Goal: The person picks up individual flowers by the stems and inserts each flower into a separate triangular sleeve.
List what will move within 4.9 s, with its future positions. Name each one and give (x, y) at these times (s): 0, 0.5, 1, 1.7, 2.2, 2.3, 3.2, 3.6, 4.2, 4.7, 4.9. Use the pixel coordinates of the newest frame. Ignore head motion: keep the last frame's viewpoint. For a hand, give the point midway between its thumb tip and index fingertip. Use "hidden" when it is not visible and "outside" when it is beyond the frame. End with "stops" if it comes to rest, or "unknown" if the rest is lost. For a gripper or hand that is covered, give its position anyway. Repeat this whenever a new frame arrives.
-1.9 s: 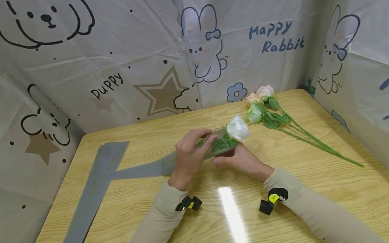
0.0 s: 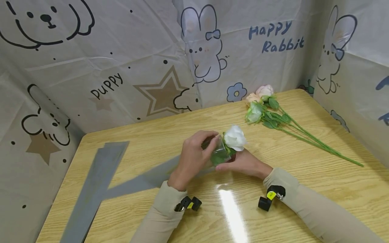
white rose: (229, 146) (229, 144) (221, 135) (218, 137) (218, 138) (218, 138) (218, 140) (219, 141) (174, 160) (177, 163) (178, 165)
gray triangular plastic sleeve: (164, 173) (159, 172) (151, 169) (148, 170) (148, 171) (148, 171) (149, 168) (151, 169) (154, 168) (159, 167) (160, 167)
left hand: (214, 136) (209, 133) (201, 129) (201, 130) (203, 132) (204, 132) (206, 132) (209, 133) (212, 135) (218, 138) (221, 140)
right hand: (210, 153) (211, 151) (220, 140) (232, 128) (228, 130) (228, 131) (223, 137) (220, 139) (215, 147) (219, 153) (221, 154)

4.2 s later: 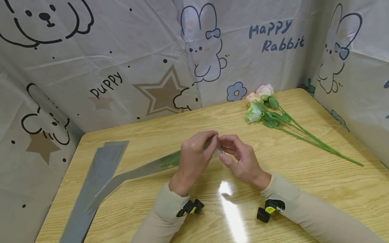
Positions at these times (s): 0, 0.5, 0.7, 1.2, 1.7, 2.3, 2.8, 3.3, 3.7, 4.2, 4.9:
white rose: (174, 159) (177, 162) (178, 164) (178, 165) (174, 166) (227, 144) (239, 139) (234, 133) (222, 120) (195, 114) (197, 140)
gray triangular plastic sleeve: (154, 167) (158, 167) (160, 167) (163, 166) (166, 172) (173, 168) (195, 165) (202, 159) (204, 153) (194, 164) (205, 179)
left hand: (212, 134) (218, 138) (221, 139) (222, 140) (215, 135) (216, 137) (224, 142) (218, 137) (210, 126) (189, 124) (192, 140)
right hand: (215, 146) (219, 153) (221, 154) (219, 149) (225, 142) (240, 127) (255, 115) (261, 106) (247, 110) (235, 123) (233, 127)

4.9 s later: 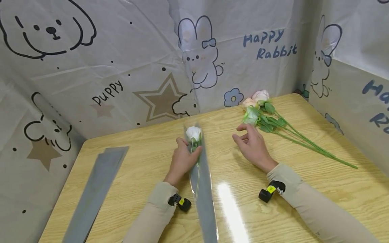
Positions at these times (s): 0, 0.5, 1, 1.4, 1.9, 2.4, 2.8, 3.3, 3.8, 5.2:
gray triangular plastic sleeve: (92, 194) (92, 194) (92, 194) (92, 194) (92, 183) (108, 183) (106, 185) (106, 184) (103, 182) (108, 187)
left hand: (190, 144) (189, 146) (166, 141) (137, 145) (117, 155) (114, 164) (112, 164) (104, 158) (100, 158) (139, 142)

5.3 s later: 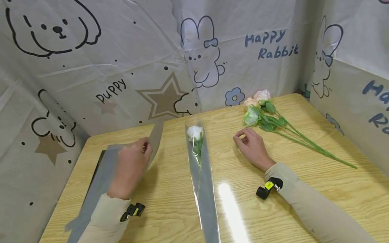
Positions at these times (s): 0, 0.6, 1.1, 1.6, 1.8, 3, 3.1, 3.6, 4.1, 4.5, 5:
gray triangular plastic sleeve: (117, 180) (138, 191) (153, 192) (166, 188) (167, 187) (165, 190) (165, 190) (165, 189) (164, 189) (164, 187) (165, 182)
left hand: (146, 142) (174, 147) (196, 154) (208, 166) (210, 170) (216, 156) (216, 157) (215, 154) (213, 152) stops
right hand: (229, 136) (227, 138) (216, 145) (219, 142) (219, 146) (217, 152) (217, 152) (219, 151) (219, 149) (219, 147) (220, 145)

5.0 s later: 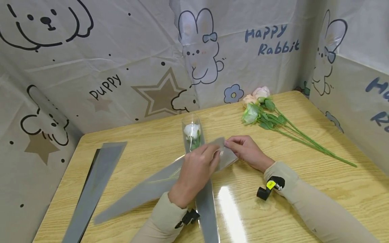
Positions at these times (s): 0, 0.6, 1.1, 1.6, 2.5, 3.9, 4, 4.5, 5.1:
gray triangular plastic sleeve: (162, 183) (161, 176) (158, 186) (158, 187) stops
green rose: (277, 130) (277, 130) (277, 130) (276, 130) (279, 131) (282, 129) (282, 129) (284, 124) (284, 121)
left hand: (214, 149) (208, 146) stops
right hand: (219, 143) (226, 136) (251, 119) (257, 120) (258, 123) (260, 121) (261, 119) (264, 115) (265, 111)

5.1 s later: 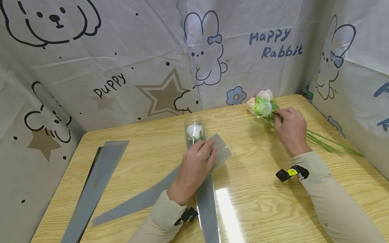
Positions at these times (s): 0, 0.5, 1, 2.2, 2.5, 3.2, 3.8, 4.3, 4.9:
green rose: (288, 123) (283, 119) (279, 115) (293, 104) (297, 100) (305, 96) (315, 94) (305, 97) (278, 110)
right hand: (268, 113) (263, 111) (264, 106) unknown

